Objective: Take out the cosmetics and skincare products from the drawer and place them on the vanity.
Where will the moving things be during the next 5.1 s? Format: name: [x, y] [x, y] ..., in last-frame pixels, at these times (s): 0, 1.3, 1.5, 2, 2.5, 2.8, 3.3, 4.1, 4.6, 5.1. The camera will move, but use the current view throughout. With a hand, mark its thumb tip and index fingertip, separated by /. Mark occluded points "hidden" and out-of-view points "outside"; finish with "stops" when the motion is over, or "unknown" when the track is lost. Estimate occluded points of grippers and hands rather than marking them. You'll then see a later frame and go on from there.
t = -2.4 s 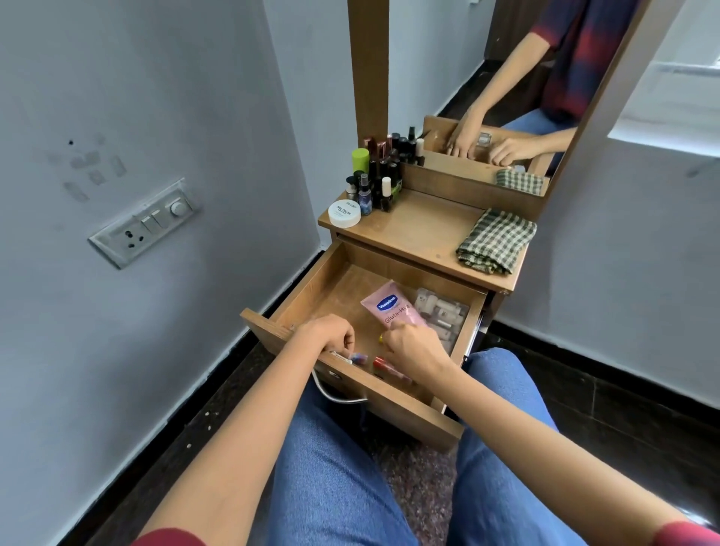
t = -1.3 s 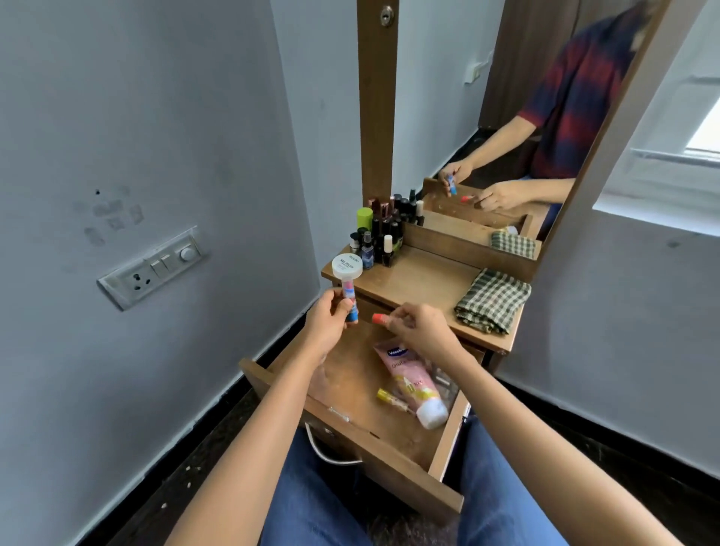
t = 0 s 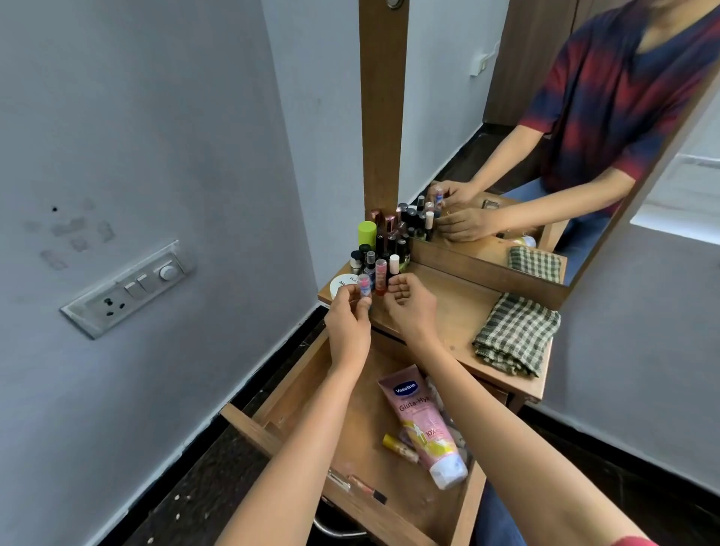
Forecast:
blue and pink lip balm: [364, 288] [390, 276] stops
yellow lip balm: [399, 448] [399, 448] [399, 448] [392, 440] [386, 433] [409, 385] [415, 311] [387, 290] [385, 289] [382, 285]
lip gloss with black cap: [367, 489] [367, 489] [367, 489] [366, 480] [365, 471] [380, 492] [363, 356] [369, 285] stops
left hand: [363, 296]/[359, 289] [364, 384]/[366, 383] [358, 422]/[369, 427] [351, 471]/[358, 469] [352, 477]/[356, 482] [370, 483]/[364, 476] [346, 346]/[352, 353] [369, 279]/[368, 267] [370, 282]/[370, 266] [366, 286]/[366, 267]
right hand: [388, 297]/[389, 286] [390, 336]/[393, 325] [396, 412]/[390, 404] [398, 434]/[395, 423] [391, 425]/[396, 412] [402, 385]/[406, 396] [408, 325]/[418, 314] [383, 309]/[389, 298] [384, 306]/[388, 298] [386, 303]/[389, 296]

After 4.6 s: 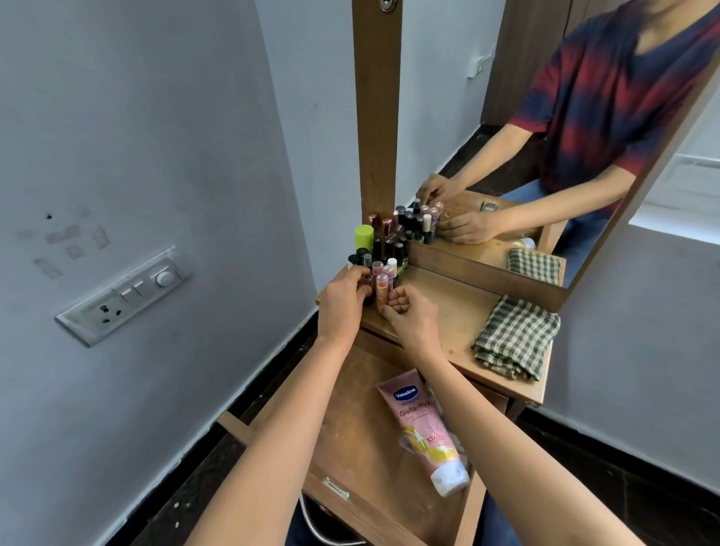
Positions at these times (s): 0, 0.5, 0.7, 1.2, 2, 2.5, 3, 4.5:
pink Vaseline lotion tube: [424, 432] [424, 432] [424, 432] [421, 432] [442, 294] [426, 239] stops
clear plastic cosmetics box: [453, 439] [453, 439] [453, 439] [453, 439] [453, 439] [453, 439] [453, 439] [429, 332]
left hand: [367, 287]/[367, 270] [363, 290]/[363, 271] [359, 293]/[355, 273] [376, 384]/[371, 376] [374, 392]/[374, 388] [388, 384]/[389, 388] [392, 409]/[388, 411] [396, 345]/[405, 346]
right hand: [382, 310]/[386, 302] [383, 307]/[387, 300] [384, 310]/[392, 303] [414, 428]/[437, 400] [420, 314]/[441, 291] [415, 256]/[433, 238] [430, 287]/[448, 266] [418, 363]/[415, 331]

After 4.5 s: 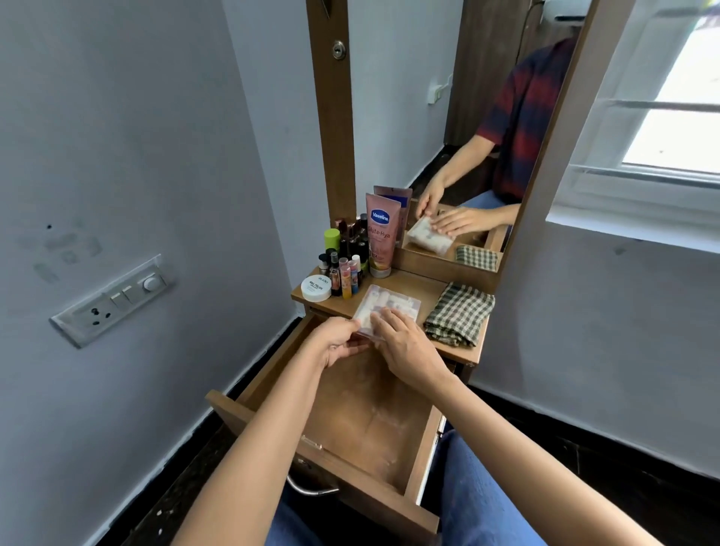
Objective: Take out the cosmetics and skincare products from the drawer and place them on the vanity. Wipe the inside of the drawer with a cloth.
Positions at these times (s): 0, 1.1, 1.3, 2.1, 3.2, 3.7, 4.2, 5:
green checkered cloth: [459, 314] [459, 314] [459, 315] [404, 389] [412, 390] [401, 407] [389, 381] [377, 373]
left hand: [359, 325]/[368, 327] [353, 334]/[344, 330] [344, 359]/[339, 355] [302, 363]/[298, 362] [277, 365]/[277, 362] [280, 365]/[278, 363] [284, 368]/[282, 365] [275, 369]/[271, 360]
right hand: [377, 338]/[375, 313] [420, 319]/[428, 294] [427, 343]/[450, 309] [415, 391]/[408, 370] [384, 397]/[416, 376] [380, 412]/[412, 390] [369, 393]/[391, 365] [364, 395]/[375, 359]

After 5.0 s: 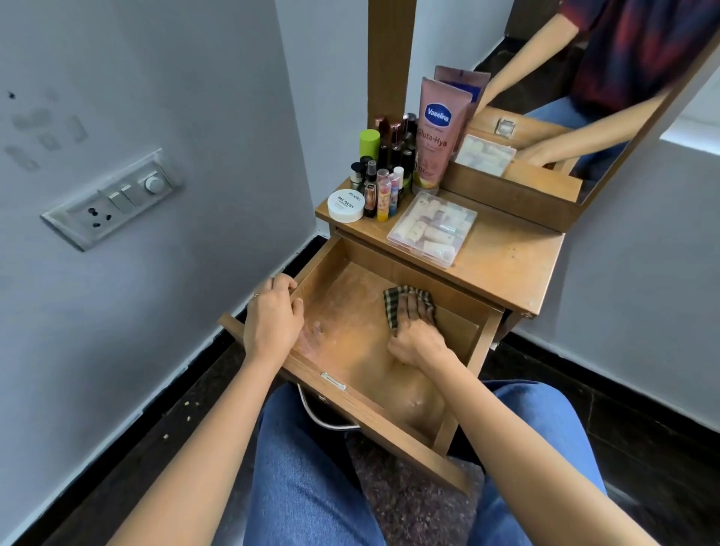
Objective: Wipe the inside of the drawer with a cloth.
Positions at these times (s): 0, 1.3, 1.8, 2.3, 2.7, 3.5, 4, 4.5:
green checkered cloth: [409, 310] [382, 301] [354, 280] [339, 306] [353, 279] [345, 293] [354, 281] [335, 319]
left hand: [297, 295]/[292, 285] [293, 296]/[291, 287] [294, 295]/[296, 285] [292, 297]/[295, 290] [290, 294]/[293, 287] [288, 299]/[293, 288] [282, 291]/[289, 277] [271, 294]/[286, 283]
right hand: [392, 331]/[407, 293] [370, 318]/[369, 283] [340, 291]/[342, 261] [322, 317]/[325, 284] [337, 290]/[345, 259] [329, 301]/[334, 271] [340, 292]/[341, 262] [326, 335]/[310, 304]

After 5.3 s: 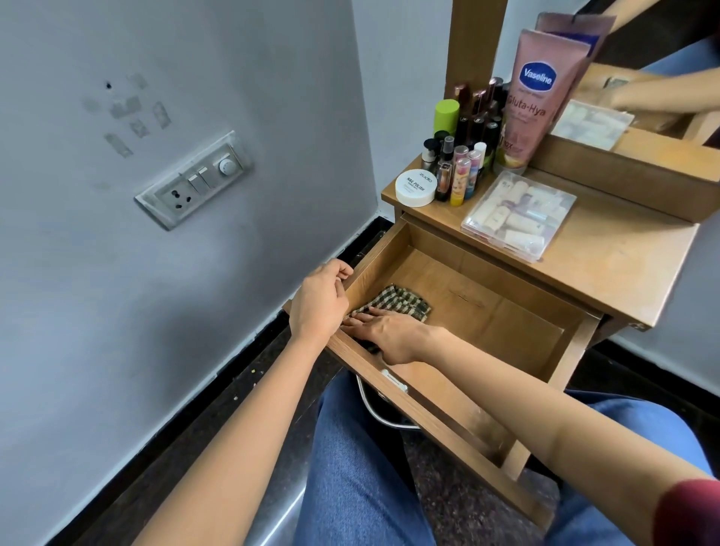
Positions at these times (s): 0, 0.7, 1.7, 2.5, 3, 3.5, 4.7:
green checkered cloth: [389, 314] [418, 335] [423, 340] [385, 309] [427, 341] [398, 323] [436, 347]
right hand: [379, 347]/[340, 320] [420, 372]/[378, 355] [421, 376]/[384, 358] [372, 340]/[340, 321] [423, 383]/[388, 360] [389, 360]/[356, 335] [444, 383]/[391, 365]

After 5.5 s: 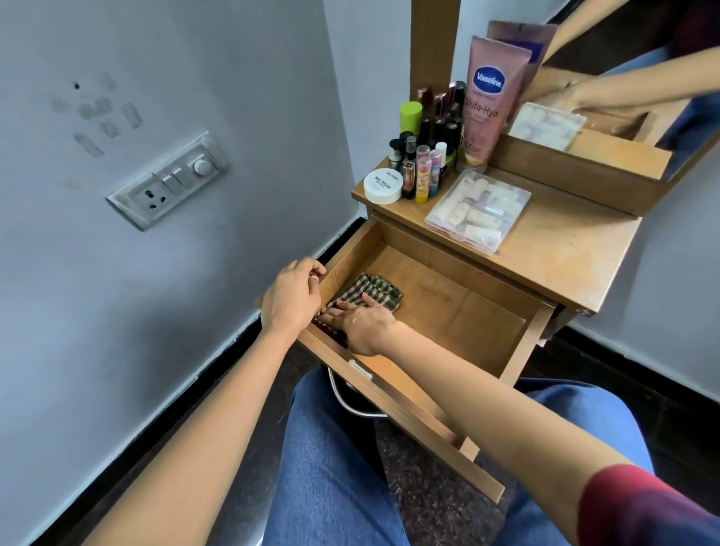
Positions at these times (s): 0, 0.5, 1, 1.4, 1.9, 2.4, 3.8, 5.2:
green checkered cloth: [362, 303] [404, 278] [469, 317] [426, 288] [387, 278] [356, 306] [441, 366] [425, 287]
right hand: [349, 332]/[319, 310] [390, 285]/[396, 257] [449, 324]/[470, 293] [396, 294]/[417, 266] [379, 295]/[365, 263] [357, 336]/[319, 313] [464, 389]/[406, 393] [409, 298]/[399, 266]

